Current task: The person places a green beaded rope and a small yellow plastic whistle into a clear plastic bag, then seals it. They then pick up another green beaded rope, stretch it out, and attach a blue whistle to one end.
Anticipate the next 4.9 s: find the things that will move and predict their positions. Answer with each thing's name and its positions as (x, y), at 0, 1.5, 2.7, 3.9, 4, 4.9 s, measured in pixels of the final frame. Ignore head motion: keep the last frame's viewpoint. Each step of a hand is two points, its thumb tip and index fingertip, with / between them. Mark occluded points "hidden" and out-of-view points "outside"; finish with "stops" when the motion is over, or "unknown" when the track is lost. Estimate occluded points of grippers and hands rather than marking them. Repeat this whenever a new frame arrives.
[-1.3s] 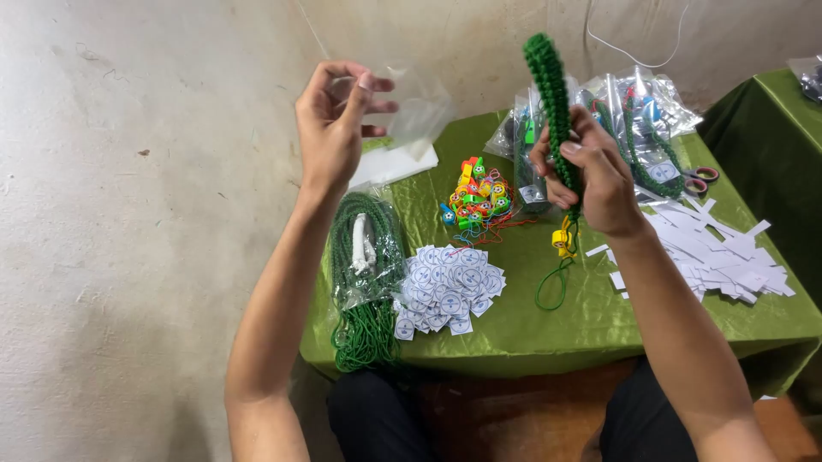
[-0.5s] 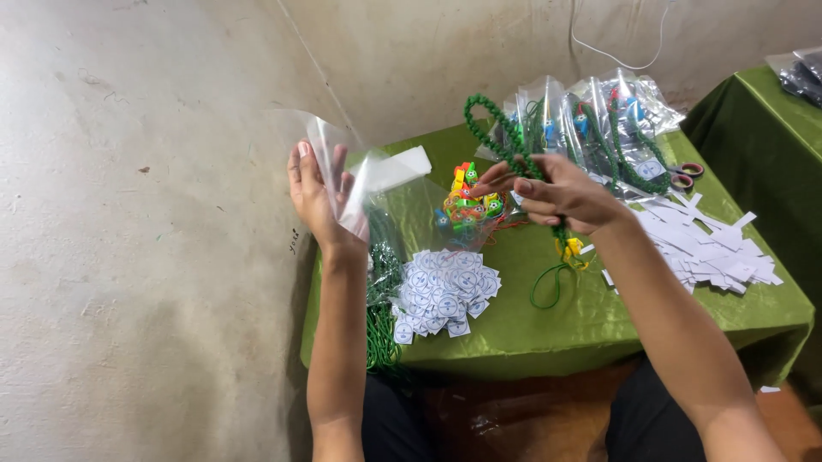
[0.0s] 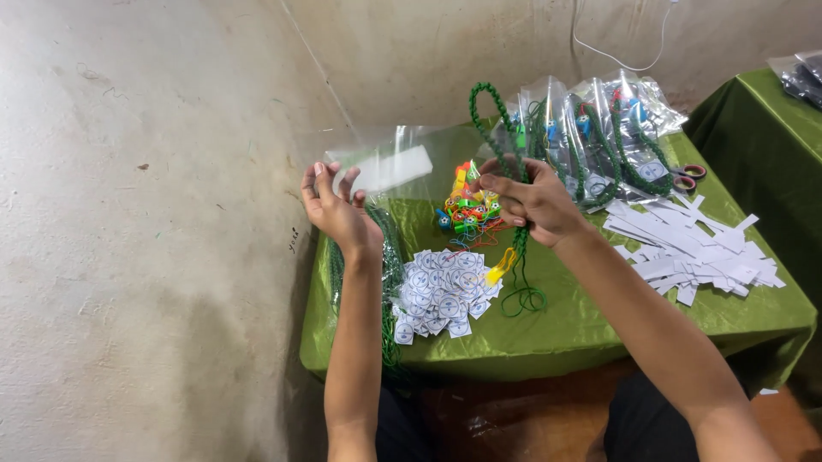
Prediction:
green braided rope: (510, 151) (551, 165) (529, 198) (527, 245) (528, 261) (509, 272)
yellow plastic whistle: (498, 271) (601, 261) (594, 260) (611, 261) (612, 261) (566, 255)
small clear plastic bag: (398, 163) (449, 253) (446, 237) (493, 279) (498, 290) (513, 303)
left hand: (316, 165)/(315, 169) (471, 227)/(465, 220) (472, 222)/(464, 212) (519, 274)/(491, 268) (534, 288)/(487, 270) (539, 268)/(529, 248)
right hand: (485, 178)/(479, 172) (573, 161)/(595, 190) (551, 190)/(597, 206) (533, 239)/(525, 236) (509, 223)/(516, 236) (518, 235)/(507, 222)

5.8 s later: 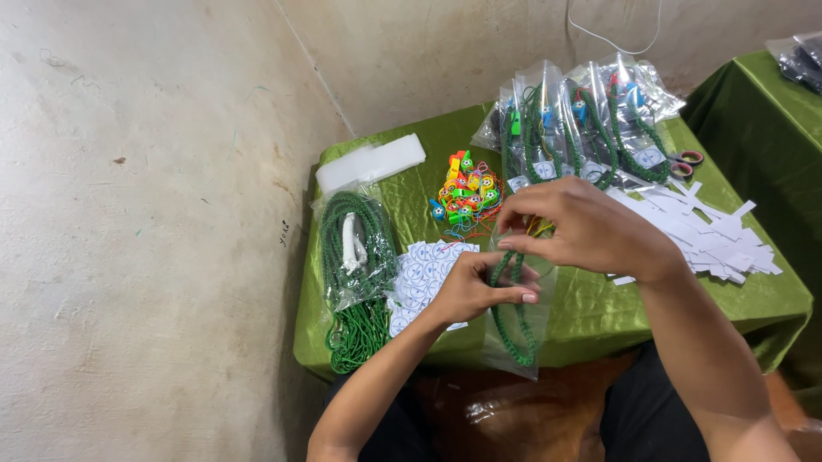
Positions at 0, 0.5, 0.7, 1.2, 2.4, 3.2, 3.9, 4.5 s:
green braided rope: (511, 289) (500, 285) (497, 282) (493, 281) (493, 283) (496, 285) (500, 283) (503, 278)
yellow plastic whistle: (538, 230) (523, 221) (506, 220) (505, 203) (514, 222) (492, 240) (498, 233) (489, 246)
small clear plastic bag: (518, 295) (511, 293) (507, 289) (504, 292) (501, 289) (503, 291) (501, 285) (502, 269)
left hand: (538, 303)/(535, 282) (530, 293)/(522, 263) (509, 283)/(500, 234) (521, 288)/(503, 228) (525, 285)/(507, 231) (524, 277)/(505, 222) (530, 292)/(525, 243) (529, 297)/(524, 258)
right hand: (500, 238)/(494, 235) (514, 232)/(504, 207) (536, 260)/(494, 212) (515, 220)/(492, 197) (542, 207)/(529, 212) (489, 227)/(483, 225) (495, 212)/(489, 211) (508, 206)/(501, 192)

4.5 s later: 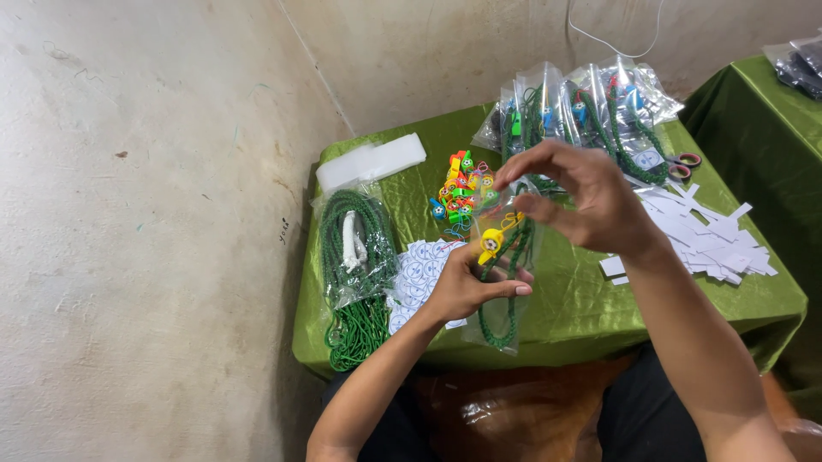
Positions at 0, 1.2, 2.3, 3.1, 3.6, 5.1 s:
green braided rope: (505, 276) (516, 268) (545, 312) (522, 283) (520, 284) (419, 231)
yellow plastic whistle: (491, 244) (501, 253) (538, 297) (506, 268) (509, 269) (394, 204)
small clear plastic bag: (503, 267) (511, 265) (541, 304) (518, 277) (520, 278) (402, 207)
left hand: (530, 295)/(525, 256) (528, 305)/(527, 262) (557, 349)/(564, 296) (537, 318)/(529, 285) (538, 318)/(536, 259) (443, 248)/(426, 216)
right hand: (512, 203)/(505, 189) (583, 172)/(579, 151) (565, 257)/(534, 239) (590, 203)/(581, 185) (553, 253)/(549, 229) (481, 257)/(485, 245)

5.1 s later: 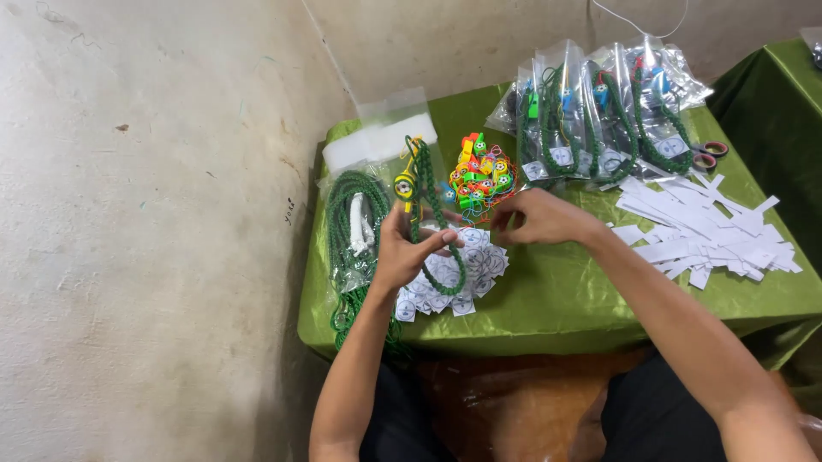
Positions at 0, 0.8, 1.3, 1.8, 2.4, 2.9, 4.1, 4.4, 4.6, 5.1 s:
green braided rope: (430, 216) (463, 243) (498, 261) (499, 265) (497, 268) (504, 267) (504, 280) (503, 283) (502, 284) (506, 234)
yellow plastic whistle: (405, 187) (447, 209) (493, 233) (495, 235) (499, 237) (511, 231) (522, 253) (521, 259) (521, 257) (529, 212)
small clear plastic bag: (414, 190) (459, 224) (502, 246) (502, 252) (501, 252) (506, 252) (511, 251) (511, 251) (510, 257) (518, 206)
small white paper label with logo: hidden (501, 200) (549, 150) (540, 188) (527, 216) (522, 205) (520, 230) (513, 235) (502, 245) (485, 252)
left hand: (454, 234)/(437, 200) (484, 255)/(475, 227) (510, 278)/(510, 248) (509, 278)/(513, 243) (513, 279)/(516, 242) (524, 296)/(524, 246) (513, 275)/(523, 250) (518, 276)/(518, 243) (516, 269)/(518, 232) (482, 264)/(507, 230)
right hand: (493, 244)/(496, 232) (503, 203)/(496, 172) (557, 152)/(562, 132) (543, 176)/(536, 176) (529, 192)/(527, 211) (521, 177)/(515, 191) (508, 213)/(503, 209) (513, 217)/(514, 222) (519, 222)/(501, 229) (518, 185)/(519, 174)

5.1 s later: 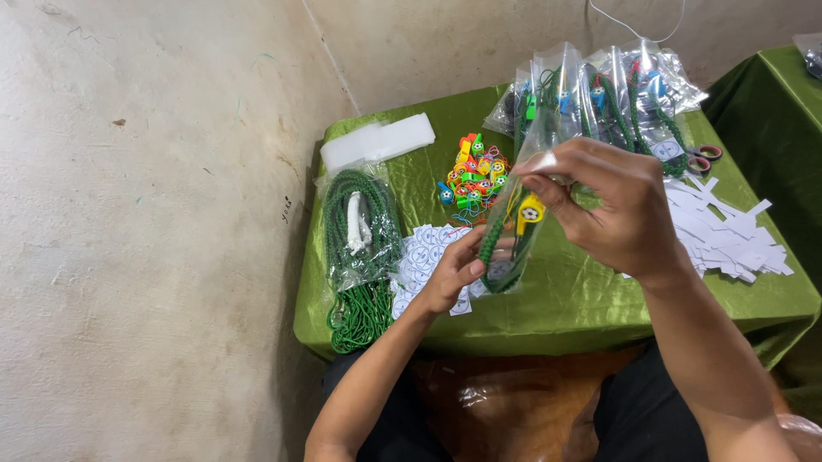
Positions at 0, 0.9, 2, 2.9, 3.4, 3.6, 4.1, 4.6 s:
green braided rope: (507, 234) (453, 216) (503, 259) (486, 240) (462, 216) (469, 205) (560, 125) (596, 123)
yellow plastic whistle: (530, 212) (444, 180) (516, 240) (497, 212) (462, 187) (468, 176) (564, 94) (591, 95)
small clear plastic bag: (520, 205) (445, 190) (514, 236) (491, 216) (455, 191) (466, 180) (562, 108) (597, 111)
small white paper label with logo: (486, 252) (460, 263) hidden (472, 290) (465, 263) (470, 254) (552, 178) (602, 156)
left hand: (483, 264)/(507, 230) (461, 227)/(459, 199) (492, 292)/(494, 243) (491, 269)/(480, 213) (452, 222)/(449, 192) (461, 229)/(446, 190) (454, 223)/(442, 190) (450, 216)/(439, 186)
right hand: (521, 183)/(522, 173) (494, 197)/(483, 170) (601, 126)/(567, 147) (545, 172)/(518, 164) (471, 230)/(466, 210) (478, 216)/(481, 205) (574, 129)/(574, 116) (610, 110)/(625, 85)

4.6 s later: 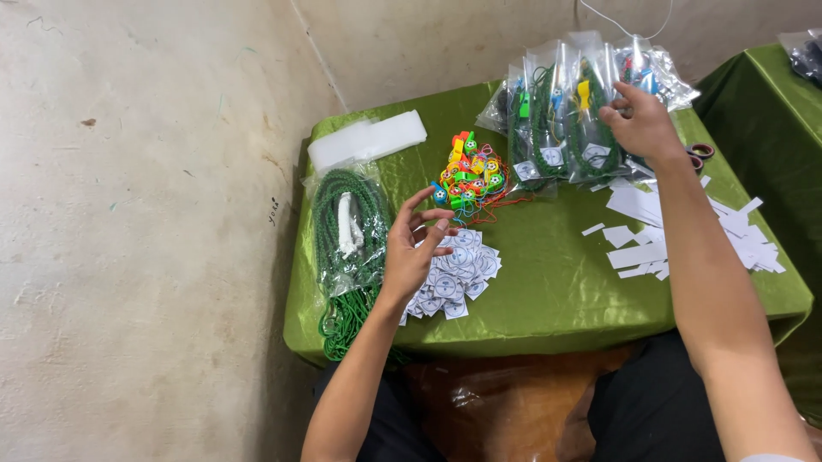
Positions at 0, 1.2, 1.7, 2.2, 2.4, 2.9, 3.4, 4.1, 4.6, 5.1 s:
green braided rope: hidden hidden hidden hidden hidden hidden hidden hidden (348, 275) (355, 320)
left hand: (444, 220)/(432, 188) (430, 270)/(429, 274) (348, 299)/(342, 275) (349, 282)/(326, 261) (342, 282)/(331, 262) (336, 284)/(323, 263) (336, 269)/(334, 271) (347, 278)/(350, 295) (346, 302)/(347, 301) (358, 358)/(355, 353)
right hand: (603, 109)/(617, 84) (552, 141)/(560, 127) (547, 170)/(552, 165) (544, 179)/(547, 175) (541, 182)/(546, 177) (538, 186)/(544, 182) (534, 188)/(541, 185) stops

